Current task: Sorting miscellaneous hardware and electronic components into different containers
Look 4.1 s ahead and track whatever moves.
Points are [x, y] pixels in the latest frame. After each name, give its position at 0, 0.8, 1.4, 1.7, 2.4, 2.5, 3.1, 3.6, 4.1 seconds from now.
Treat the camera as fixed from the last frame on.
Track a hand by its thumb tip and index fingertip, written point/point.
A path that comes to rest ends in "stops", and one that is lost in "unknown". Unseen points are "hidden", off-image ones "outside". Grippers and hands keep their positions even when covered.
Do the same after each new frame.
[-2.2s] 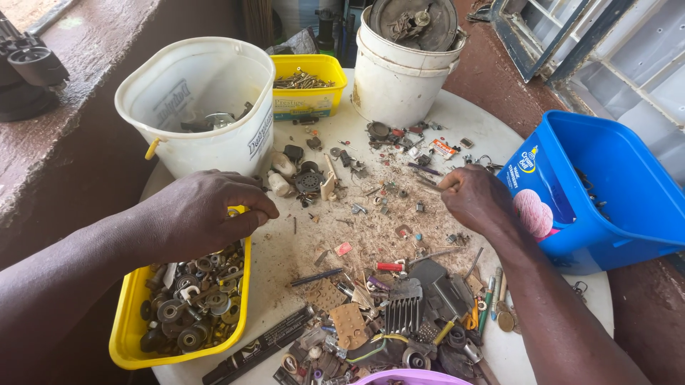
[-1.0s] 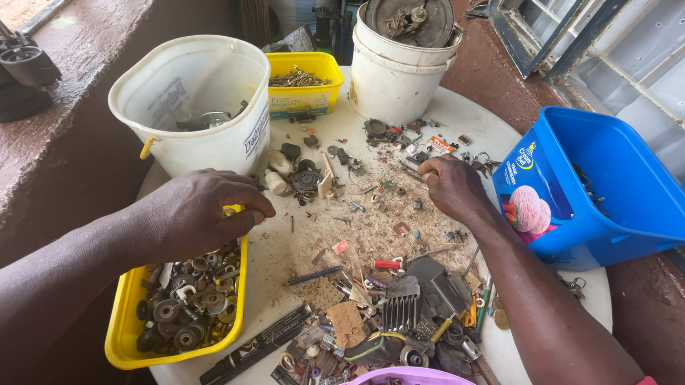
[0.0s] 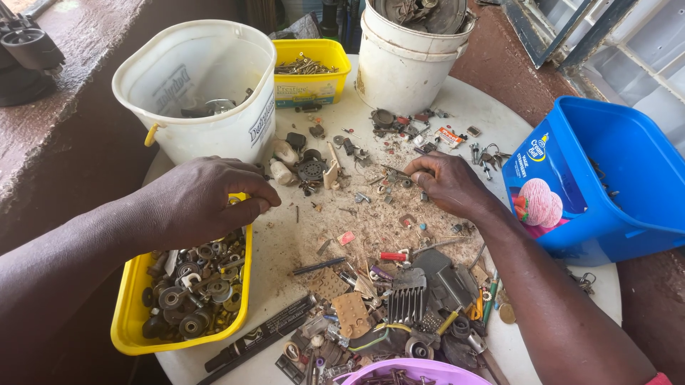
thin flat metal strip: [398, 173] [394, 195] [388, 234] [363, 186] [382, 243] [378, 234] [348, 256] [334, 245] [424, 185]
right hand: [416, 172]/[408, 174] [410, 188]/[400, 195] [406, 224]/[400, 235] [389, 184]/[383, 190] [397, 225]/[395, 237] [393, 222]/[391, 233] [366, 241]/[364, 248] [356, 232]/[350, 243] [446, 189]/[442, 189]

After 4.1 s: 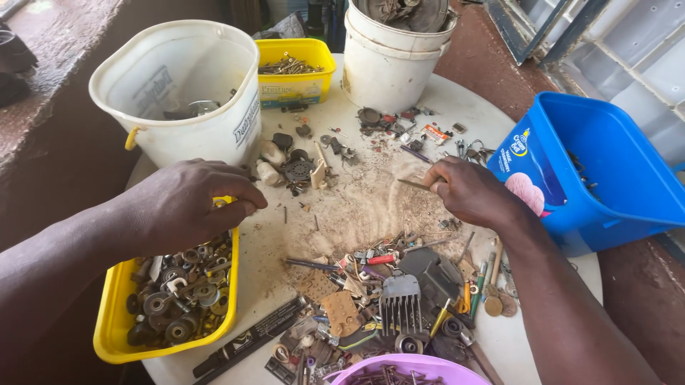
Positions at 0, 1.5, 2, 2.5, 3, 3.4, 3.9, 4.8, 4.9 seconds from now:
thin flat metal strip: [413, 184] [428, 225] [457, 158] [449, 187] [457, 164] [459, 177] [412, 224] [446, 161] [439, 163]
left hand: [257, 203]/[263, 209] [249, 209]/[262, 213] [247, 208]/[261, 211] [255, 205]/[263, 212] [257, 208]/[266, 210] [251, 208]/[265, 210] [257, 207]/[264, 213] [236, 189]/[241, 192] [224, 185]/[229, 190]
right hand: [435, 187]/[431, 188] [443, 238]/[437, 237] [479, 172]/[465, 172] [469, 203]/[461, 205] [472, 180]/[466, 176] [487, 191]/[480, 195] [436, 208]/[422, 224] [451, 161]/[460, 156] [446, 162]/[458, 164]

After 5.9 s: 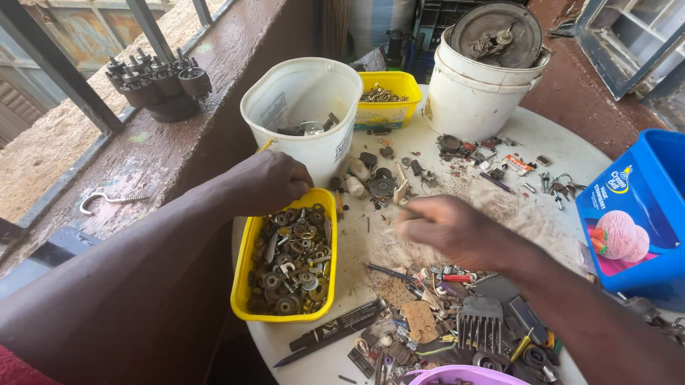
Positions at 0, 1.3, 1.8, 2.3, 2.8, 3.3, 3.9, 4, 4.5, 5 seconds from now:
thin flat metal strip: [407, 210] hidden hidden hidden [411, 169] hidden hidden hidden [462, 228] [404, 199]
white square plastic piece: [400, 191] [400, 191] [400, 191] [400, 191] [400, 191] [400, 191] [400, 191] [400, 191] [426, 244] [422, 296]
small round speaker disc: [382, 187] [382, 187] [382, 187] [382, 187] [382, 187] [382, 187] [382, 187] [382, 187] [382, 187] [395, 201]
black chunky component: [368, 159] [367, 174] [443, 148] hidden hidden hidden hidden hidden hidden hidden
right hand: [411, 226]/[397, 234] [371, 186]/[357, 173] [455, 160]/[464, 146] [639, 145]/[653, 136] [412, 188]/[406, 185] [411, 186]/[417, 190] [539, 170]/[546, 153] [534, 179]/[540, 157] [446, 242]/[439, 240] [404, 206]/[398, 195]

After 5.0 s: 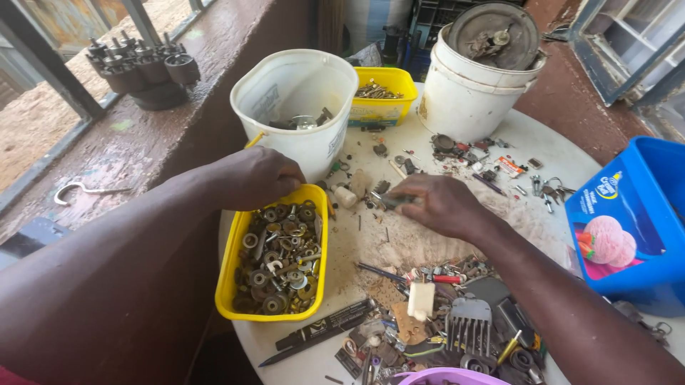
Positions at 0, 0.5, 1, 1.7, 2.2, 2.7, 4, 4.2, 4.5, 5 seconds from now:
thin flat metal strip: [398, 199] [442, 265] [405, 218] hidden hidden [401, 215] [395, 215] [409, 209] [462, 233] [435, 242]
small round speaker disc: [390, 201] [423, 301] [399, 265] stops
right hand: [398, 205]/[392, 194] [422, 284]/[412, 285] [403, 225]/[398, 216] [512, 198]/[505, 188] [396, 209]/[392, 211] [399, 228]/[404, 230] [404, 230]/[407, 225] [411, 221]/[412, 216] [442, 250]/[447, 254] [399, 264]/[402, 269]

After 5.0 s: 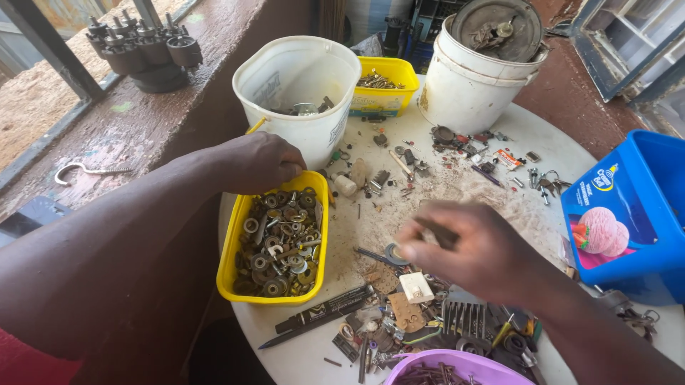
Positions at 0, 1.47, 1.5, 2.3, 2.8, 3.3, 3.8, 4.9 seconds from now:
thin flat metal strip: [437, 230] [375, 168] [371, 166] [370, 178] [361, 193] [353, 207] hidden hidden
small white light bulb: [345, 185] [345, 185] [345, 185] [366, 193] [427, 270] [421, 265] stops
right hand: [401, 251]/[403, 256] [365, 188]/[362, 184] [356, 191]/[355, 187] [373, 196]/[365, 180] [424, 249]/[402, 256] [364, 210]/[371, 209] [460, 357]/[452, 371] [366, 165]/[366, 166]

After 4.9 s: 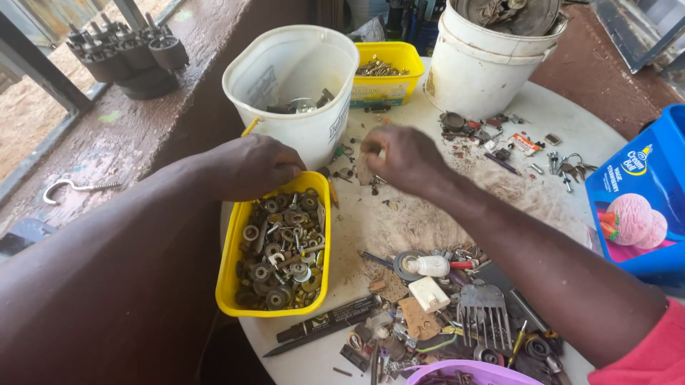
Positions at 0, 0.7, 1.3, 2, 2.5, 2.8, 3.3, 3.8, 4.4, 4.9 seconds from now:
thin flat metal strip: hidden [336, 162] [338, 167] [356, 175] [354, 146] [334, 144] [357, 147] [374, 149] hidden hidden
beige stone-like lump: [365, 171] hidden hidden hidden hidden hidden hidden [376, 175] [415, 209] [415, 209]
right hand: [363, 161]/[364, 162] [352, 173]/[347, 175] [346, 175]/[345, 175] [354, 177]/[351, 182] [334, 171]/[325, 171] [319, 165]/[313, 174] [348, 165]/[358, 164] [382, 165]/[373, 170] [385, 166]/[373, 169] [437, 163]/[434, 160]

